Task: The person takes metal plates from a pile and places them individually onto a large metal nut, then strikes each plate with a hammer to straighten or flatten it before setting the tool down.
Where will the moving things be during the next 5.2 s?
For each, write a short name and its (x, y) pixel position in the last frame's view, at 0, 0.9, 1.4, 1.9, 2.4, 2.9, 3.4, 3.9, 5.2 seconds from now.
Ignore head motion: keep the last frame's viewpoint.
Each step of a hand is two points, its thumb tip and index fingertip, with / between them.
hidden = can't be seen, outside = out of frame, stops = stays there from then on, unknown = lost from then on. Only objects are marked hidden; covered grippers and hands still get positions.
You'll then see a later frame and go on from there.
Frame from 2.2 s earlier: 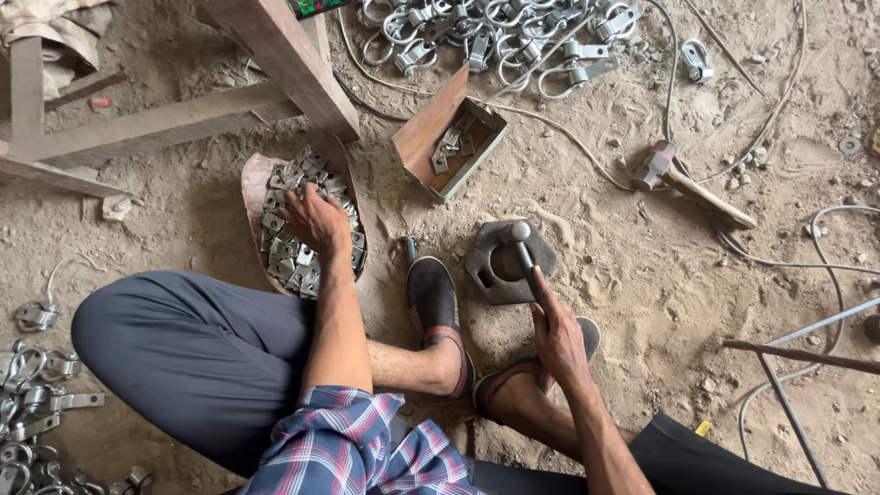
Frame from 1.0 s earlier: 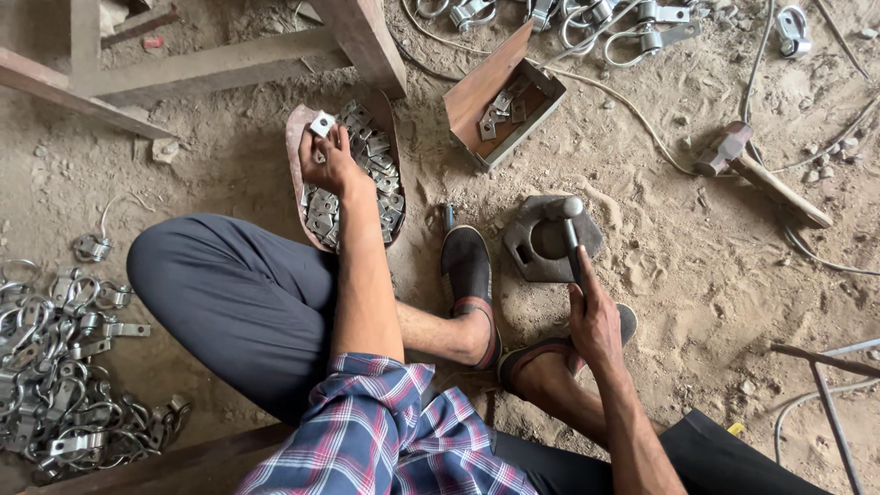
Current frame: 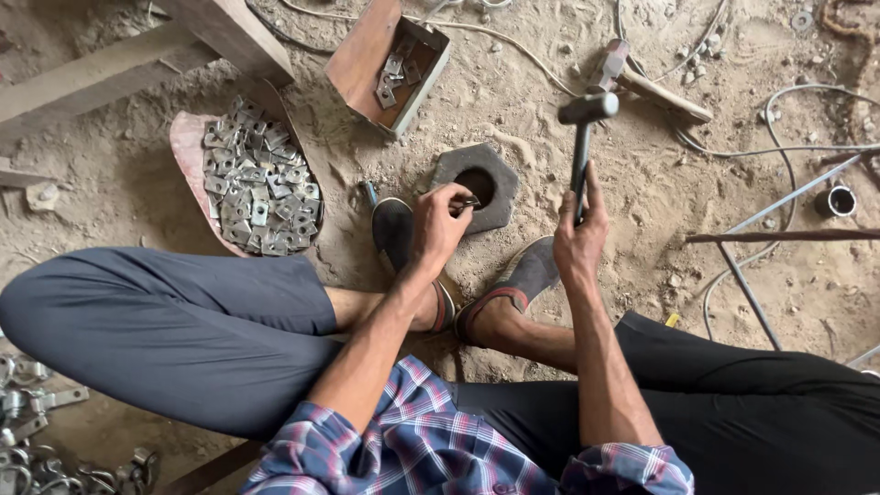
small steel-handled hammer: (582, 144) (558, 173) (589, 192) (578, 214) stops
short steel punch: (370, 194) (370, 194) (370, 194) (370, 194) (370, 194) (370, 194) (370, 194) (370, 194) (341, 171)
small metal plate with hole: (465, 203) (455, 215) (460, 221) (464, 226) (469, 231) (461, 225) (479, 225) (476, 213) (477, 223)
left hand: (470, 202)/(471, 194) (449, 236)/(466, 197) (459, 240)/(471, 207) (467, 248)/(467, 213) (471, 255)/(468, 218) (457, 191)/(438, 166) (461, 195)/(441, 196) (456, 189)/(430, 189) (352, 168)/(344, 178)
right hand: (569, 197)/(594, 167) (545, 217)/(557, 206) (572, 214)/(584, 214) (559, 239)/(590, 219) (494, 216)/(534, 193) (489, 204)/(518, 199) (497, 200)/(514, 164) (488, 187)/(504, 150) (645, 118)/(657, 99)

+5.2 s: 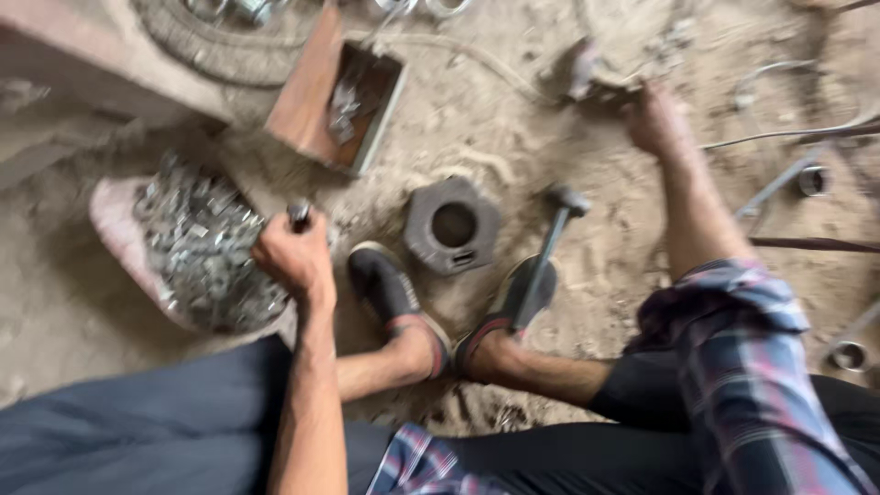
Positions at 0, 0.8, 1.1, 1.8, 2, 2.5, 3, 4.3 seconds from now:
wooden-handled sledge hammer: (615, 85) (612, 132) (634, 197) (539, 239) (645, 222) (579, 231) (536, 233) (540, 243)
short steel punch: (298, 216) (476, 248) (484, 260) (477, 261) (484, 265) (488, 272) (459, 271) (459, 271)
left hand: (312, 212)/(303, 223) (477, 252)/(479, 231) (480, 261)/(492, 240) (495, 259)/(495, 244) (488, 260)/(491, 242) (492, 266)/(493, 250) (449, 274)/(432, 190) (446, 267)/(440, 194)
right hand: (626, 112)/(637, 90) (635, 177)/(638, 198) (654, 257)/(640, 273) (542, 284)/(558, 280) (601, 276)/(622, 297) (570, 267)/(597, 285) (536, 269)/(554, 264) (547, 279)/(558, 273)

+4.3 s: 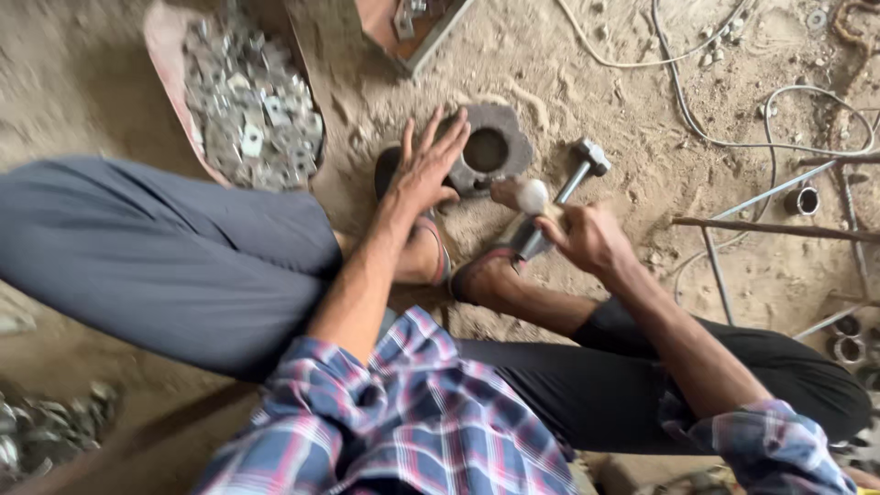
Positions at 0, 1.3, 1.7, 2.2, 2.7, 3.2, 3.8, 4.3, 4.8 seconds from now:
wooden-handled sledge hammer: (538, 205) (791, 284) (547, 195) (539, 199) (824, 257) (542, 192) (553, 184) (519, 196) (538, 198)
right hand: (546, 225)/(555, 224) (624, 207)/(619, 219) (557, 216)/(586, 226) (549, 226)/(567, 225) (716, 233)/(683, 218) (542, 214)/(563, 219) (554, 203)/(558, 228) (523, 216)/(538, 229) (536, 216)/(535, 220)

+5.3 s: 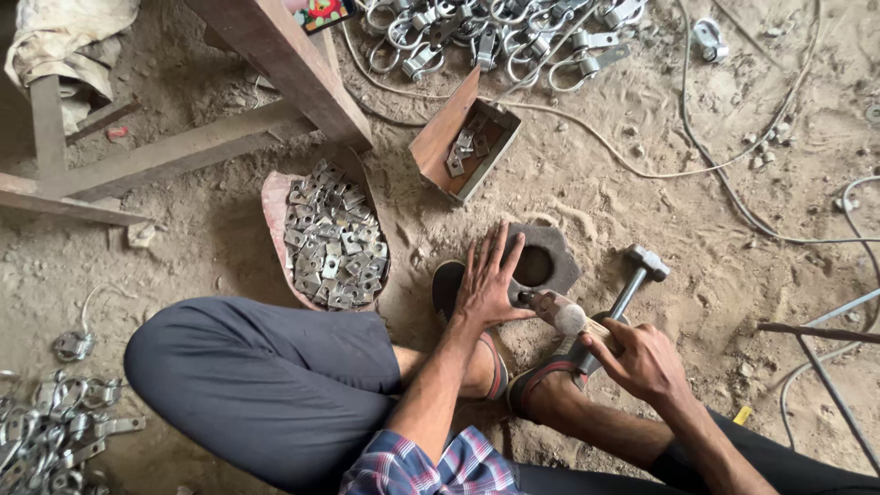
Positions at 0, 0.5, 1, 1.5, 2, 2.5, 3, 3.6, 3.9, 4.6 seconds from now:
wooden-handled sledge hammer: (577, 323) (625, 302) (598, 305) (593, 318) (583, 314) (572, 321) (570, 312) (624, 298) (800, 363) (563, 318)
left hand: (532, 318)/(519, 233) (554, 317)/(519, 234) (548, 309)/(540, 272) (545, 313)/(536, 292) (556, 297)/(534, 256) (554, 298)/(525, 236) (550, 296)/(518, 230) (537, 312)/(515, 232) (534, 311)/(510, 232) (536, 297)/(513, 225)
right hand: (587, 340)/(600, 333) (622, 318)/(625, 330) (597, 324)/(612, 326) (588, 331)/(597, 321) (581, 329)/(604, 331) (572, 337)/(602, 342) (580, 329)/(600, 331) (621, 321)/(639, 314) (671, 336)/(660, 319) (574, 337)/(606, 348)

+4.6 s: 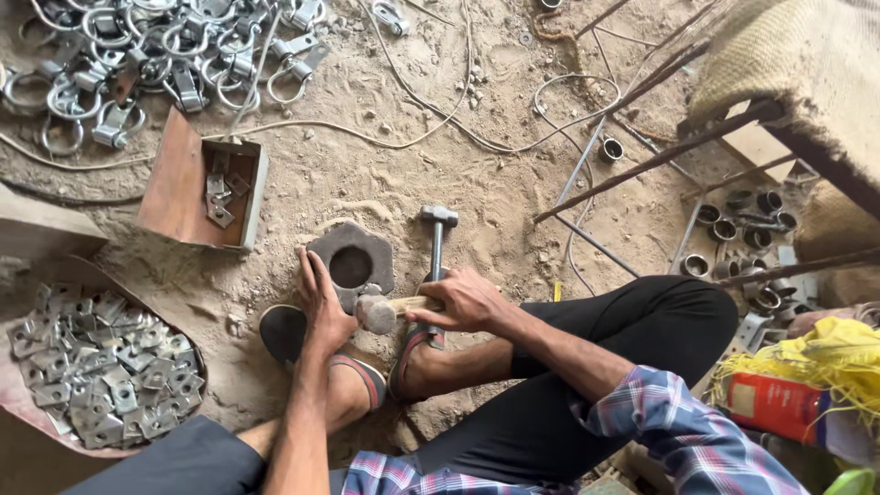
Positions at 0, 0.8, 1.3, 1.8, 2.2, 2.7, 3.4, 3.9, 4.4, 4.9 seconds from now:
wooden-handled sledge hammer: (396, 308) (405, 297) (409, 298) (408, 296) (420, 259) (406, 284) (429, 252) (408, 281) (447, 253) (467, 268)
left hand: (369, 302)/(308, 251) (380, 312)/(320, 251) (379, 308)/(318, 249) (377, 307)/(313, 243) (373, 317)/(316, 252) (367, 319)/(310, 255) (364, 315)/(308, 251) (363, 317)/(312, 248) (380, 272)/(388, 275) (294, 251)/(308, 232)
right hand: (412, 318)/(442, 310) (415, 308)/(436, 305) (417, 309)/(437, 304) (419, 309)/(428, 291) (435, 274)/(443, 265) (417, 293)/(426, 286) (446, 265)/(456, 265) (424, 292)/(452, 288) (458, 254)/(453, 296) (470, 258)/(451, 290)

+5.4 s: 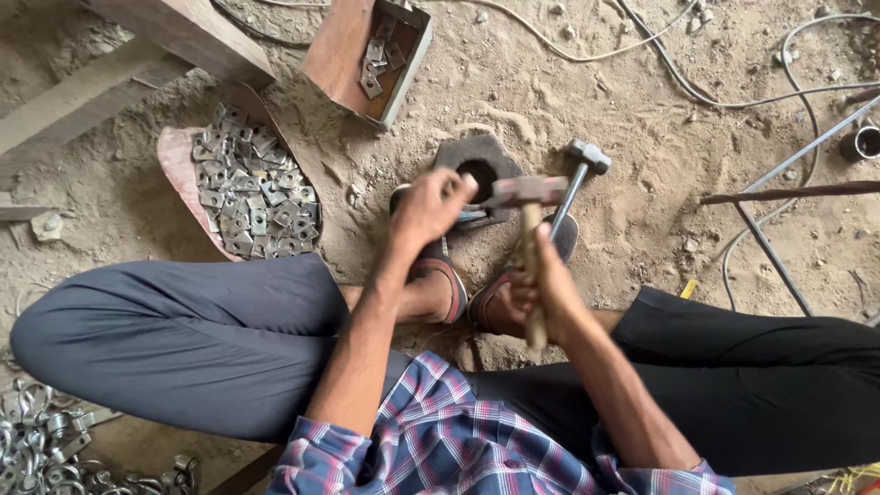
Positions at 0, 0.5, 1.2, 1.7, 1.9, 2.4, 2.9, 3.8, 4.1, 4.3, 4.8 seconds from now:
wooden-handled sledge hammer: (531, 223) (598, 215) (560, 209) (563, 213) (562, 213) (553, 206) (561, 204) stops
short steel punch: (470, 216) (460, 163) hidden hidden hidden hidden (471, 184) (482, 176) (482, 182) (487, 182) (491, 190)
left hand: (464, 181)/(455, 180) (456, 164)/(453, 162) (469, 216)/(476, 219) (466, 221)/(467, 225) (463, 221)/(465, 226) (462, 215)/(465, 216) (466, 202)/(469, 193) (479, 174)/(471, 157) (482, 182)/(476, 162) (485, 195)/(485, 168) (494, 209)/(496, 180)
right hand: (545, 230)/(520, 267) (616, 214)/(582, 242) (574, 209)/(549, 245) (577, 212)/(551, 247) (576, 212)/(550, 247) (572, 208)/(547, 242) (574, 203)/(548, 237) (584, 204)/(555, 236) (581, 204)/(553, 236) (579, 203)/(552, 236) (576, 205)/(548, 242)

